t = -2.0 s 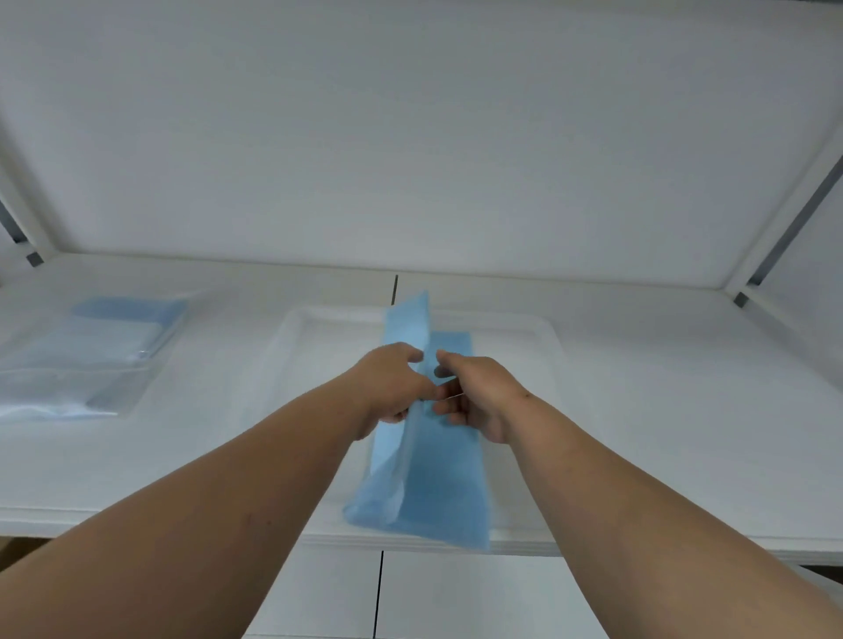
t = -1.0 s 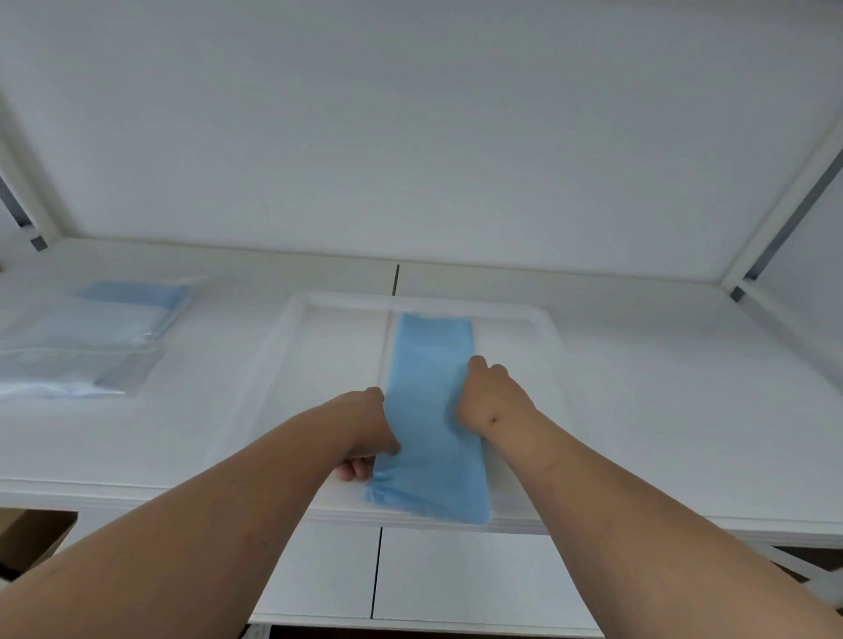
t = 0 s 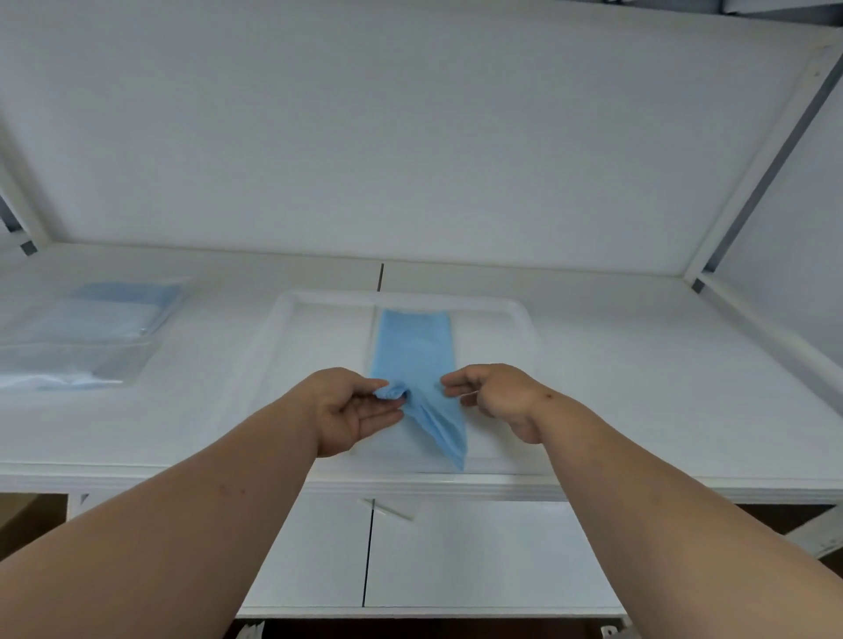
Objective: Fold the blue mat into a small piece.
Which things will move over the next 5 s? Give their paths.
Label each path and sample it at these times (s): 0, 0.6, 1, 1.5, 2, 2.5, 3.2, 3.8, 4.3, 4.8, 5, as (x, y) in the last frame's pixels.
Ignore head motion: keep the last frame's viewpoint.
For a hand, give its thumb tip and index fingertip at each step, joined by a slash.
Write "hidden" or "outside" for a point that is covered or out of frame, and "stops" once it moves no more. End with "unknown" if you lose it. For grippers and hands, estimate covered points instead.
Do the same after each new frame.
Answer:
blue mat: (419, 375) (412, 359) (421, 349) (408, 379) (404, 379) (400, 379) (401, 382) (390, 380) (389, 380) (404, 378) (402, 379)
left hand: (385, 393)/(395, 393) (379, 377)/(366, 391) (378, 355)/(371, 374) (364, 366)/(358, 389) (378, 359)/(368, 381) (361, 378)/(345, 378) (375, 373)/(361, 342) (370, 392)/(350, 409) (364, 403)/(364, 405) (398, 410)/(394, 379) (399, 426)/(391, 400)
right hand: (483, 396)/(442, 383) (452, 395)/(445, 392) (447, 376)/(449, 371) (431, 386)/(449, 394) (445, 376)/(442, 390) (443, 368)/(445, 373) (415, 371)/(433, 336) (399, 387)/(399, 358) (400, 396)/(396, 367) (429, 381)/(431, 379) (436, 388)/(438, 382)

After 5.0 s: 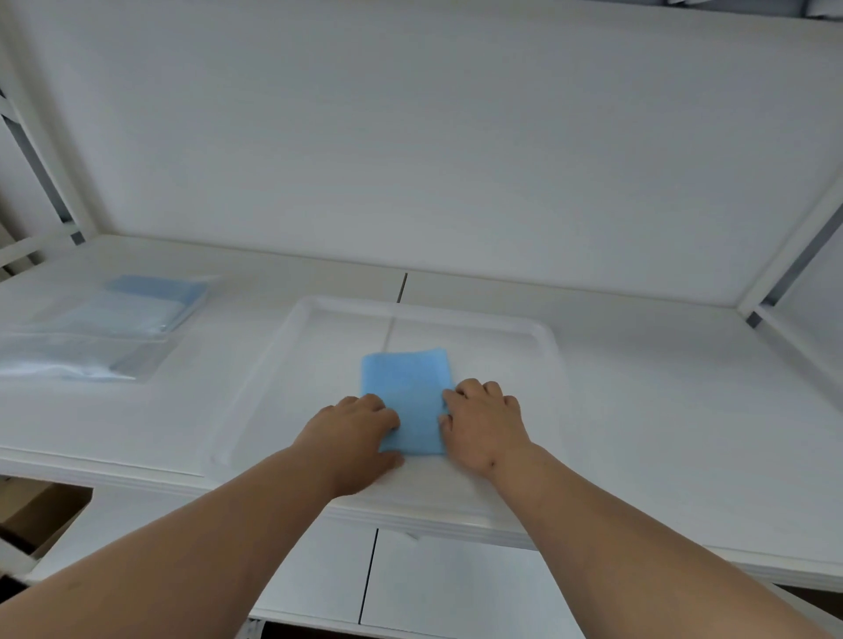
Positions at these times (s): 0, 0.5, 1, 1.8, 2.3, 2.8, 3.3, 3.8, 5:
blue mat: (410, 401) (409, 391) (406, 395) (409, 384) (403, 392) (402, 394) (401, 392) (399, 388) (341, 400)
left hand: (401, 452)/(396, 422) (386, 421)/(383, 418) (383, 424)/(378, 417) (373, 375)/(361, 388) (365, 376)/(356, 360) (391, 389)/(369, 356) (395, 411)/(388, 371) (386, 400)/(371, 390) (306, 354)/(306, 366)
right hand: (445, 413)/(449, 406) (411, 452)/(423, 419) (445, 416)/(434, 420) (449, 364)/(457, 376) (449, 373)/(447, 356) (416, 389)/(427, 357) (417, 388)/(423, 357) (419, 403)/(420, 389) (352, 390)/(366, 379)

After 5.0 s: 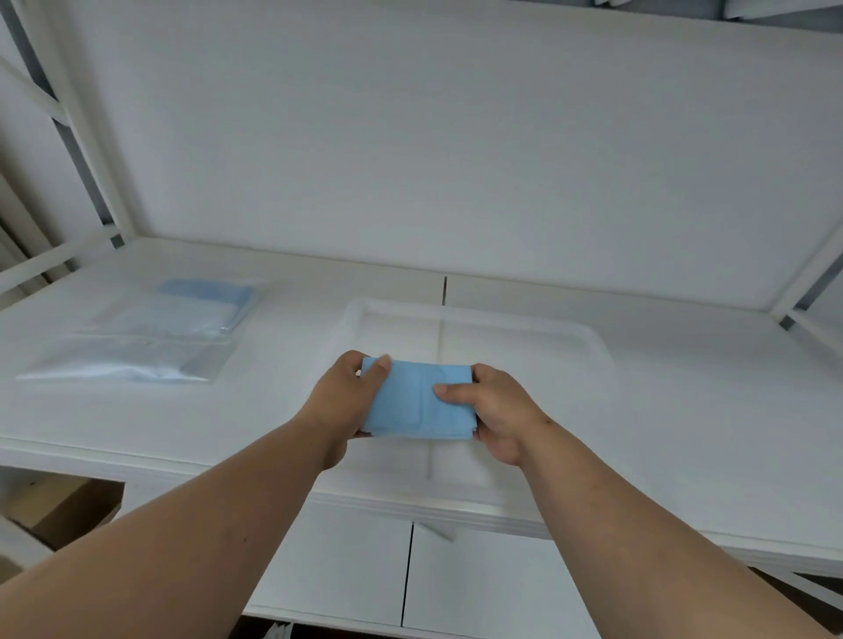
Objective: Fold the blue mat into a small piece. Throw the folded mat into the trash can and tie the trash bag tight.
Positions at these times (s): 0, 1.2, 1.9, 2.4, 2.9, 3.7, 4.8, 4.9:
blue mat: (418, 401) (359, 520) outside outside outside outside stops
left hand: (388, 355)/(383, 367) (302, 476)/(322, 473) outside outside outside outside outside outside
right hand: (433, 390)/(440, 380) (398, 455)/(389, 466) outside/(88, 614) outside outside outside outside outside

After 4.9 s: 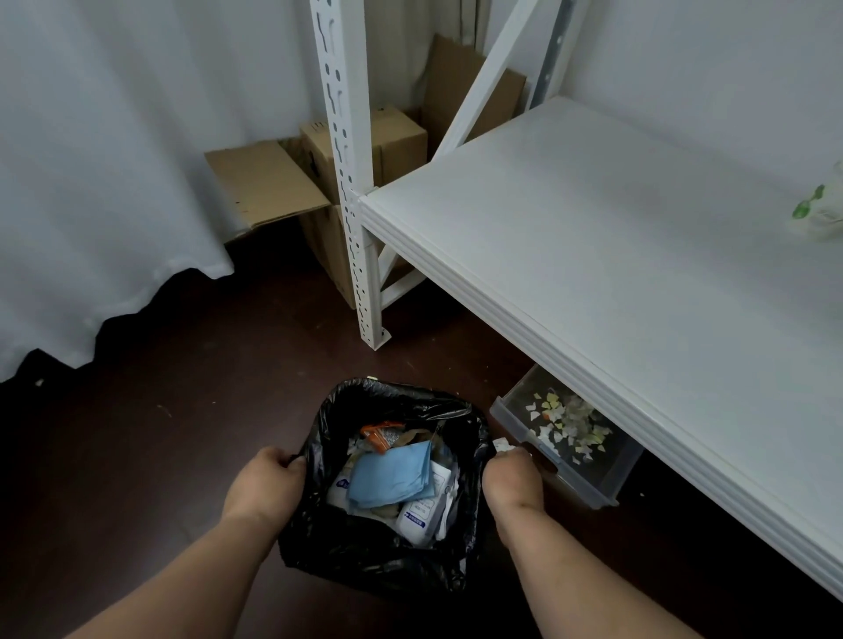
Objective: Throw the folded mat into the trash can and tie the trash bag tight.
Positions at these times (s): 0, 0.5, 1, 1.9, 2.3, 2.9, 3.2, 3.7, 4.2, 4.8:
black drawstring trash bag: (389, 493) hidden hidden outside (368, 574) (392, 500) (396, 499) (418, 461) (436, 465) (470, 506)
left hand: (300, 454)/(295, 476) (310, 480)/(325, 475) (311, 494)/(302, 505) (327, 453)/(330, 441) (332, 447)/(342, 439) (345, 428)/(358, 401) (354, 424)/(357, 431) (364, 398)/(377, 387) (385, 397)/(392, 408) (410, 391)/(419, 402)
right hand: (500, 465)/(496, 459) (482, 463)/(494, 461) (475, 476)/(493, 485) (492, 469)/(492, 461) (501, 455)/(493, 446) (490, 443)/(493, 425) (497, 459)/(496, 447) (502, 431)/(493, 424) (503, 428)/(501, 414) (528, 415)/(522, 390)

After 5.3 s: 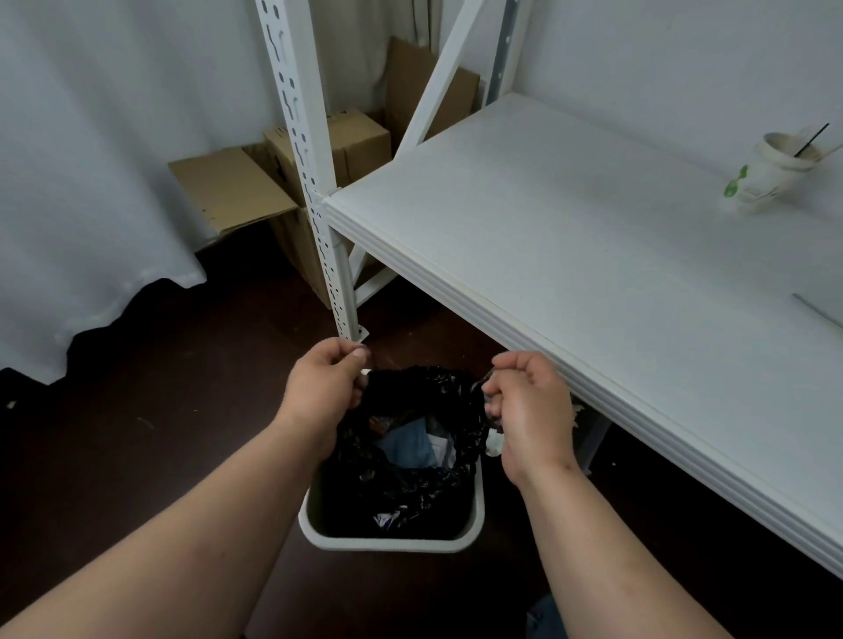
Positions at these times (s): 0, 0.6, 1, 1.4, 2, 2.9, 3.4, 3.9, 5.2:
black drawstring trash bag: (411, 456) (393, 455) (393, 466) (386, 474) (388, 475) (392, 480) (395, 459) (394, 468) (391, 485)
left hand: (361, 354)/(371, 355) (381, 298)/(388, 308) (373, 284)/(382, 295) (398, 307)/(405, 322) (401, 362)/(409, 361) (402, 381)/(424, 376) (297, 370)/(313, 374) (327, 368)/(328, 369) (407, 322)/(419, 332)
right hand: (497, 385)/(489, 362) (465, 373)/(460, 350) (449, 378)/(459, 390) (406, 364)/(402, 305) (404, 338)/(400, 349) (408, 371)/(381, 360) (482, 387)/(483, 404) (465, 368)/(462, 379) (379, 398)/(372, 398)

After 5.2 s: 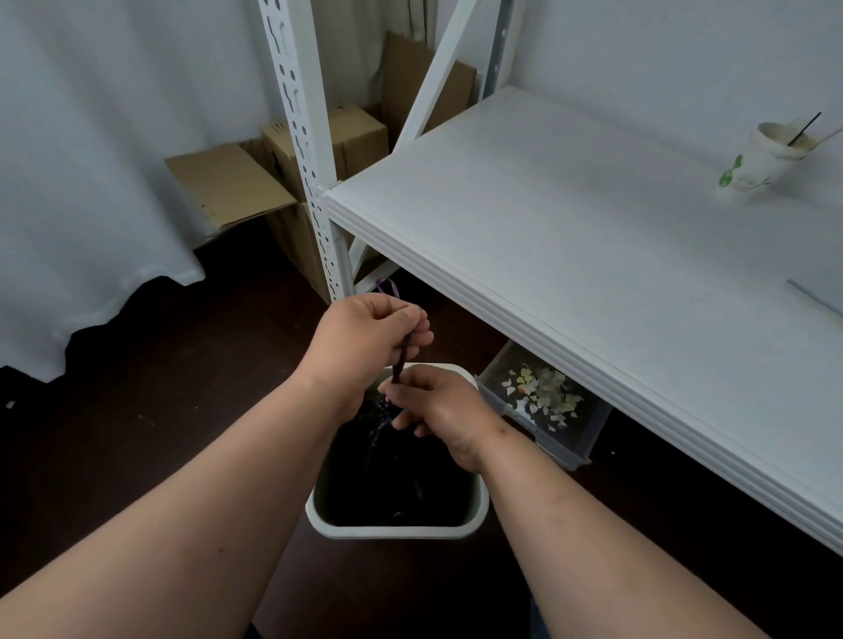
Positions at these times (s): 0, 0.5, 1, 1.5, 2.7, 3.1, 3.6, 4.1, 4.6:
left hand: (412, 310)/(424, 320) (404, 294)/(410, 300) (387, 384)/(370, 380) (367, 430)/(364, 437) (405, 401)/(402, 409) (411, 395)/(404, 404) (406, 353)/(416, 368) (399, 383)/(406, 404) (405, 388)/(426, 385)
right hand: (384, 386)/(378, 387) (387, 370)/(378, 379) (412, 365)/(392, 376) (419, 392)/(407, 387) (418, 395)/(410, 386) (416, 391)/(406, 387) (412, 388)/(406, 385) (420, 383)/(413, 375) (417, 401)/(407, 385)

